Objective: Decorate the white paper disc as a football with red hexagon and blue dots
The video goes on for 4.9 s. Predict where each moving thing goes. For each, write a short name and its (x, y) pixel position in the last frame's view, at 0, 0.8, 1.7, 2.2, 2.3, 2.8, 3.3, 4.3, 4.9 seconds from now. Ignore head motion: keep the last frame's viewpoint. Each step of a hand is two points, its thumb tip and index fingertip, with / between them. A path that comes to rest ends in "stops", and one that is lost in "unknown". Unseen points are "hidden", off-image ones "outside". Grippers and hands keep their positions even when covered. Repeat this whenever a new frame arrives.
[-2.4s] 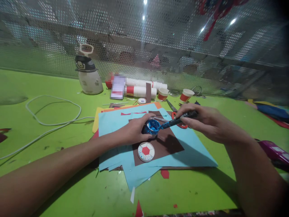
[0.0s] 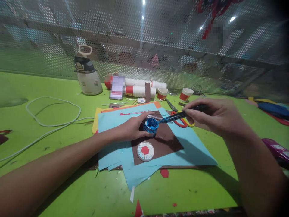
black marker pen with blue paint on its tip: (182, 115) (186, 110) (171, 129) (166, 134) (167, 135) (164, 138) (163, 138) (165, 139) (164, 140)
left hand: (152, 135)/(156, 114) (132, 128)/(138, 116) (143, 160)/(151, 133) (144, 158)/(150, 131) (144, 158)/(150, 131) (145, 160)/(150, 133) stops
right hand: (185, 112)/(184, 113) (192, 100)/(204, 114) (172, 120)/(170, 125) (164, 132)/(164, 134) (164, 134)/(163, 135) (162, 138)/(160, 137) stops

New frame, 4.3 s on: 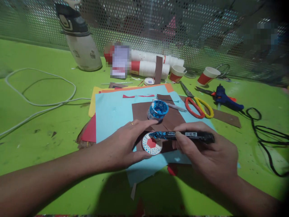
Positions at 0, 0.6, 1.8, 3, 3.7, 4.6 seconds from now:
black marker pen with blue paint on its tip: (182, 136) (180, 136) (182, 140) (185, 139) (182, 140) (188, 139)
right hand: (176, 135)/(177, 132) (175, 135)/(175, 133) (176, 138)/(175, 135) (178, 136)/(181, 137) (173, 136)/(176, 137) (178, 136)/(182, 137)

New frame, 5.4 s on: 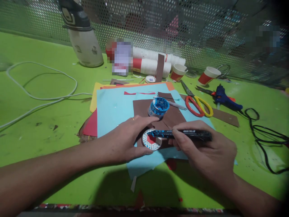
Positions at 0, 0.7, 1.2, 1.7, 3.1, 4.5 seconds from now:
black marker pen with blue paint on its tip: (180, 134) (179, 135) (183, 134) (181, 134) (188, 137) (190, 138)
right hand: (173, 133)/(175, 132) (172, 134)/(175, 134) (176, 130)/(178, 131) (175, 132)/(177, 131) (180, 132)/(185, 137) (181, 132)/(187, 139)

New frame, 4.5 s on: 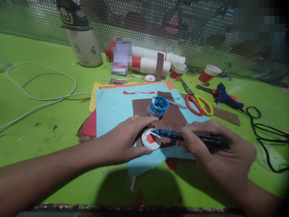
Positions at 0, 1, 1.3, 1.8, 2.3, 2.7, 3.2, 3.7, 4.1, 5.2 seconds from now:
black marker pen with blue paint on its tip: (189, 137) (192, 134) (222, 97) (172, 93) (172, 95) (170, 95) (189, 87) (192, 89) (198, 94) (200, 99)
right hand: (180, 131)/(186, 138) (185, 126)/(188, 133) (224, 85)/(216, 94) (166, 88)/(178, 101) (168, 90)/(171, 99) (166, 92)/(165, 99) (190, 73)/(188, 93) (196, 76)/(195, 94) (199, 92)/(194, 93) (199, 105)/(192, 100)

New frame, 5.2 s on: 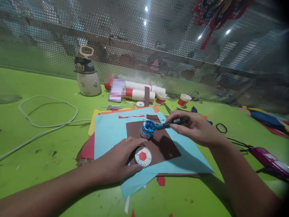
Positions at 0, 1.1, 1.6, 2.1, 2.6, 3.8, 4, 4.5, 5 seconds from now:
black marker pen with blue paint on its tip: (172, 123) (177, 118) (169, 123) (169, 123) (169, 124) (171, 128) (172, 136) (186, 125) (174, 131)
left hand: (140, 166)/(149, 144) (139, 167)/(148, 142) (141, 166)/(148, 143) (147, 142)/(149, 114) (151, 140)/(153, 115) (151, 139)/(153, 116) (151, 139)/(153, 116) (150, 138)/(150, 114) (128, 146)/(134, 135)
right hand: (172, 127)/(168, 123) (177, 114)/(178, 118) (167, 117)/(172, 128) (167, 115)/(166, 120) (165, 116)/(170, 127) (168, 127)/(169, 128) (164, 139)/(162, 137) (190, 117)/(185, 122) (184, 116)/(173, 125)

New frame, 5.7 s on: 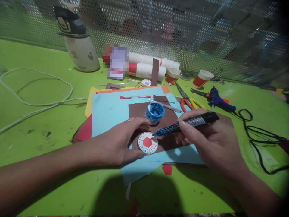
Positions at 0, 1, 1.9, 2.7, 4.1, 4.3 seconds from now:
black marker pen with blue paint on its tip: (185, 125) (172, 131) (172, 132) (173, 132) (189, 128) (181, 130)
left hand: (143, 153)/(153, 128) (144, 153)/(154, 125) (144, 152)/(155, 125) (144, 152)/(155, 126) (149, 160)/(155, 126) (145, 154)/(156, 126)
right hand: (178, 124)/(179, 126) (166, 131)/(165, 133) (165, 133)/(164, 132) (167, 133)/(166, 131) (180, 126)/(181, 129) (173, 128)/(172, 126)

